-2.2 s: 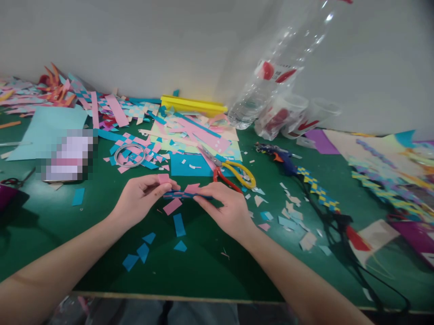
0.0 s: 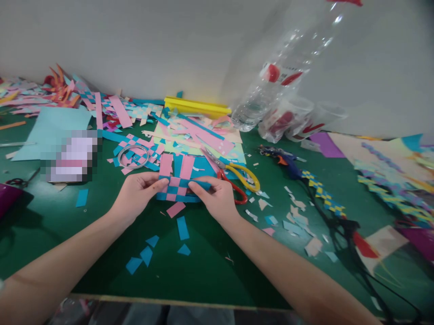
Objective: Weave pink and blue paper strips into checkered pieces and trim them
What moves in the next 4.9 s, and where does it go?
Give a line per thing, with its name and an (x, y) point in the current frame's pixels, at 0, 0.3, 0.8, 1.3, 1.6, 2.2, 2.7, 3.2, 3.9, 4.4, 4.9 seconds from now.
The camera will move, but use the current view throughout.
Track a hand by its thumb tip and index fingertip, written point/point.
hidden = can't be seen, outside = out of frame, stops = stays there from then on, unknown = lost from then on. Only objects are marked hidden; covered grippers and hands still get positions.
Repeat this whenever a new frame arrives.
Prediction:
pink and blue woven paper piece: (177, 187) (177, 188) (174, 190) (175, 191) (172, 197) (173, 196) (178, 185) (179, 186) (181, 186) (180, 186) (178, 189)
left hand: (170, 180)/(169, 185) (175, 184)/(172, 180) (164, 172)/(168, 176) (173, 181)/(172, 176) (178, 190)/(176, 185) (177, 187)/(175, 185) (171, 180)/(167, 180) (173, 181)/(167, 181) (171, 180)/(167, 182) (171, 177)/(168, 177) (171, 182)/(171, 181)
right hand: (188, 184)/(188, 186) (187, 185)/(186, 188) (186, 187)/(183, 190) (185, 188)/(185, 191) (181, 191)/(181, 195) (182, 191)/(182, 194) (190, 183)/(189, 186) (191, 183)/(191, 185) (193, 181)/(192, 183) (192, 181)/(192, 183) (190, 183)/(188, 185)

